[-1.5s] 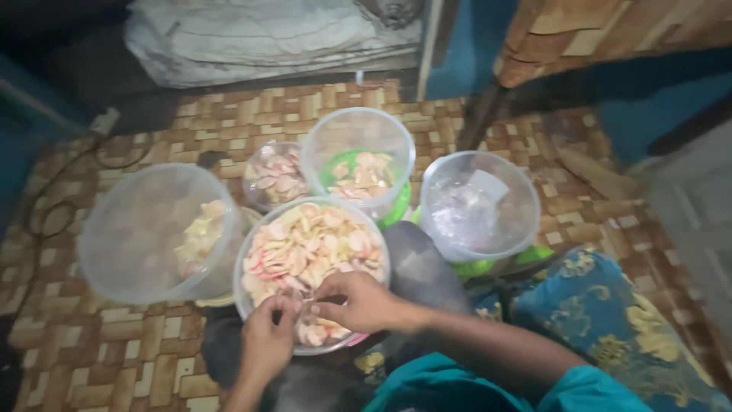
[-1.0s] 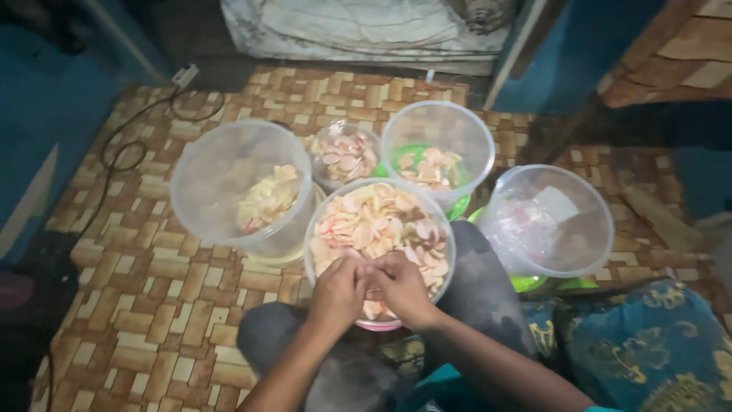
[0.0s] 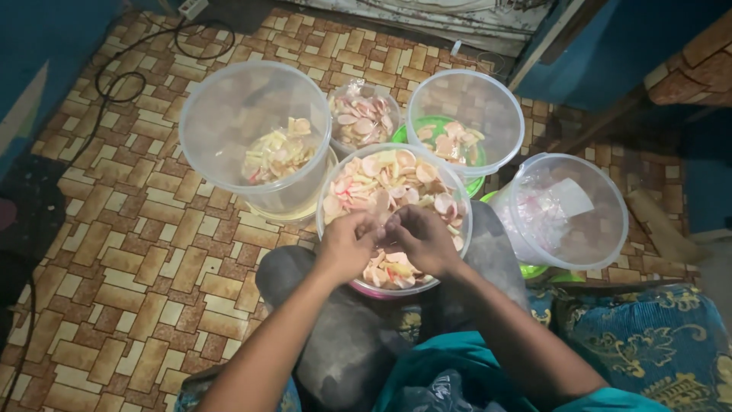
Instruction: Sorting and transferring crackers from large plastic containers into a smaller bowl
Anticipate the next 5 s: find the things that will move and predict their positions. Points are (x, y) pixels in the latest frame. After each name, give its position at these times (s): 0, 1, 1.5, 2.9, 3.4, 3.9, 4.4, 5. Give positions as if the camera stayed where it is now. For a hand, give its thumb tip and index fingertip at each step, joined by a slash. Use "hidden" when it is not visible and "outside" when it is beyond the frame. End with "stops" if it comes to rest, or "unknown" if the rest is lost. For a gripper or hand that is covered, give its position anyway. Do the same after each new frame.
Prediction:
small clear plastic bag: (383, 237) (381, 229) (375, 236) (376, 221) (374, 220) (372, 215) (368, 217) (372, 209)
long yellow stick cracker: hidden hidden hidden (378, 218) (371, 215) hidden hidden (360, 215)
left hand: (376, 232)/(380, 228) (370, 236)/(371, 226) (368, 257)/(382, 195) (354, 218)/(356, 208) (361, 227)/(371, 213) (371, 210)/(375, 200) (373, 209)/(377, 200) (373, 226)/(368, 193)
right hand: (387, 224)/(387, 226) (385, 222)/(382, 213) (371, 230)/(371, 223) (404, 221)/(394, 215) (393, 209)/(393, 199) (367, 229)/(374, 208) (368, 228)/(374, 210) (374, 221)/(375, 215)

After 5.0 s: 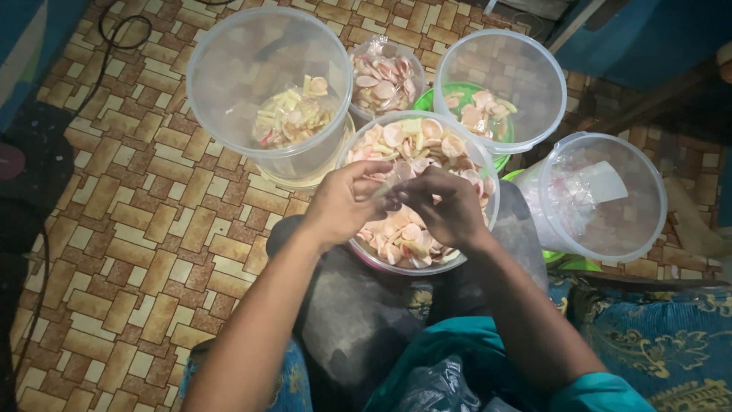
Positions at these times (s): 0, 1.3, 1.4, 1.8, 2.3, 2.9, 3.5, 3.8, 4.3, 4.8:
small clear plastic bag: (395, 183) (396, 178) (396, 178) (402, 179) (398, 183) (392, 186) (393, 184) (395, 183) (394, 172) (382, 167)
long yellow stick cracker: (381, 189) (369, 175) (370, 176) (375, 182) (373, 186) (370, 182) (382, 186) (382, 184) (364, 171) (349, 160)
left hand: (394, 202)/(391, 165) (378, 189)/(375, 166) (381, 190)/(380, 166) (384, 196)/(383, 169) (392, 193)/(390, 172) (395, 179)/(393, 167) (401, 193)/(394, 157) (397, 192)/(390, 166) (381, 180)/(368, 148) (365, 164)/(349, 140)
right hand: (396, 196)/(397, 190) (445, 172)/(442, 157) (447, 173)/(447, 160) (423, 184)/(431, 164) (407, 190)/(413, 175) (387, 204)/(396, 191) (403, 199)/(408, 208) (403, 194)/(413, 208) (436, 183)/(430, 176) (430, 193)/(430, 187)

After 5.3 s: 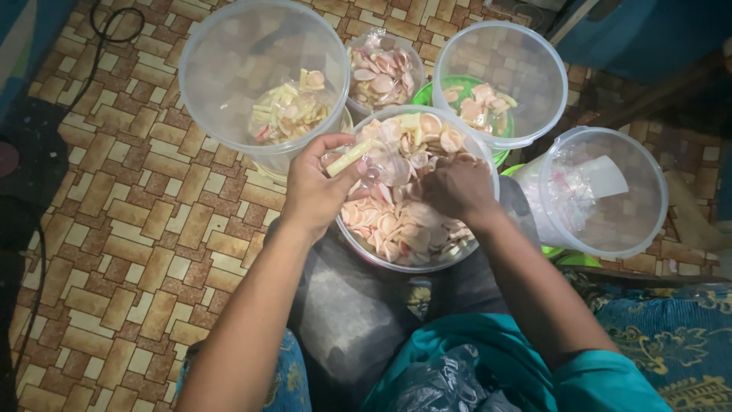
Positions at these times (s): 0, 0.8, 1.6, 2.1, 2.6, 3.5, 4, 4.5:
long yellow stick cracker: (350, 158) (360, 160) (365, 172) (373, 169) (375, 161) (363, 164) (340, 147) (347, 152)
short pale stick cracker: hidden (420, 157) (396, 172) (400, 171) (394, 173) hidden hidden hidden
left hand: (365, 163)/(351, 136) (371, 170)/(363, 136) (380, 171)/(368, 148) (380, 179)/(378, 140) (380, 171)/(366, 138) (365, 174)/(362, 143) (353, 153)/(336, 128) (362, 159)/(344, 132)
right hand: (428, 196)/(429, 191) (421, 165)/(421, 148) (408, 180)/(403, 166) (405, 179)/(410, 163) (402, 181)/(405, 172) (449, 172)/(450, 161) (447, 186)/(440, 180) (440, 177)/(442, 173)

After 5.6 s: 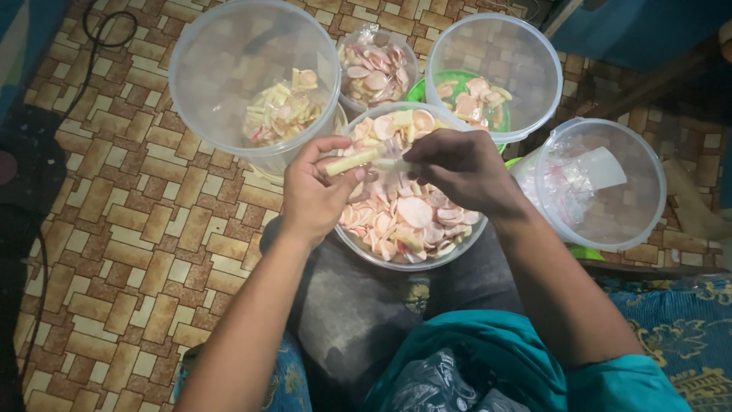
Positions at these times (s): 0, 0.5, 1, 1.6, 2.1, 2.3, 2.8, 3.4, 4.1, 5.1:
short pale stick cracker: (389, 165) (374, 160) (377, 165) hidden hidden hidden hidden (374, 170) (372, 175) (374, 178)
left hand: (365, 170)/(348, 142) (356, 161)/(341, 145) (363, 164)/(349, 148) (355, 164)/(336, 148) (361, 165)/(339, 151) (368, 165)/(346, 153) (363, 164)/(342, 149) (358, 154)/(358, 151) (354, 145)/(369, 164) (355, 149)/(363, 163)
right hand: (409, 170)/(408, 158) (403, 164)/(395, 156) (386, 181)/(387, 161) (386, 185)/(387, 167) (389, 172)/(391, 175) (385, 173)/(390, 180) (397, 170)/(394, 168) (401, 170)/(403, 171) (382, 185)/(409, 152) (396, 183)/(410, 137)

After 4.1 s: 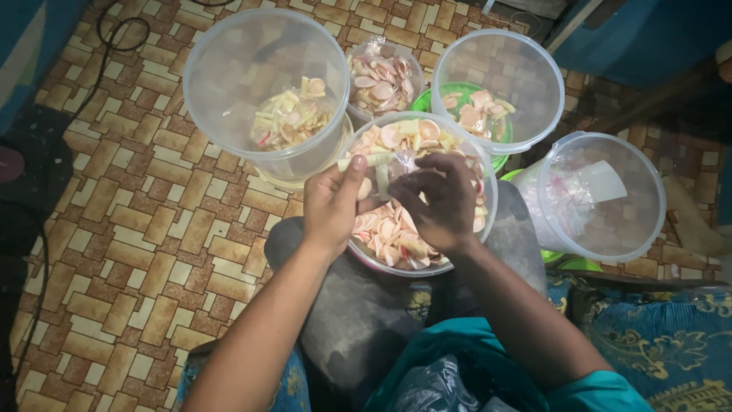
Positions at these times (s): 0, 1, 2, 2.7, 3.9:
small clear plastic bag: (389, 173) (391, 175) (392, 171) (399, 174) (363, 156)
long yellow stick cracker: (361, 161) (370, 161) (374, 160) (375, 166) (330, 146)
left hand: (365, 150)/(379, 169) (364, 154)/(371, 168) (360, 164)/(363, 146) (373, 173)/(367, 136) (352, 160)/(320, 126)
right hand: (390, 190)/(417, 159) (404, 189)/(419, 144) (407, 198)/(419, 143) (404, 192)/(425, 132) (446, 196)/(450, 193)

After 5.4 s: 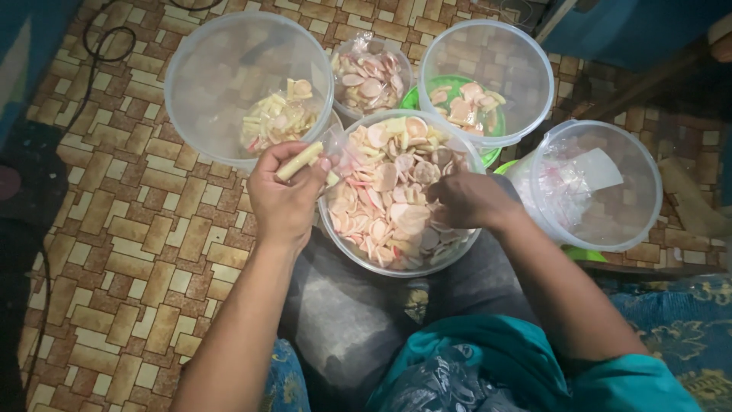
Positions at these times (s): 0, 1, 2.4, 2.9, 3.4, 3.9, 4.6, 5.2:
small clear plastic bag: (335, 154) (366, 177) (365, 183) (366, 188) (368, 191) (369, 200) (372, 211) (377, 192)
long yellow stick cracker: (300, 160) (330, 174) (337, 178) hidden hidden hidden hidden hidden
short pale stick cracker: (328, 175) (352, 192) (362, 195) hidden hidden hidden hidden hidden
left hand: (330, 159)/(308, 143) (348, 171)/(336, 151) (361, 175)/(345, 154) (361, 177)/(353, 163) (364, 177)/(361, 171) (364, 185)/(363, 177) (361, 199)/(362, 200) (357, 196)/(352, 199)
right hand: (437, 215)/(430, 206) (407, 156)/(412, 138) (376, 184)/(377, 163) (382, 175)/(378, 165) (386, 174)/(385, 151) (377, 178)/(378, 169) (380, 194)/(381, 190) (400, 178)/(401, 178)

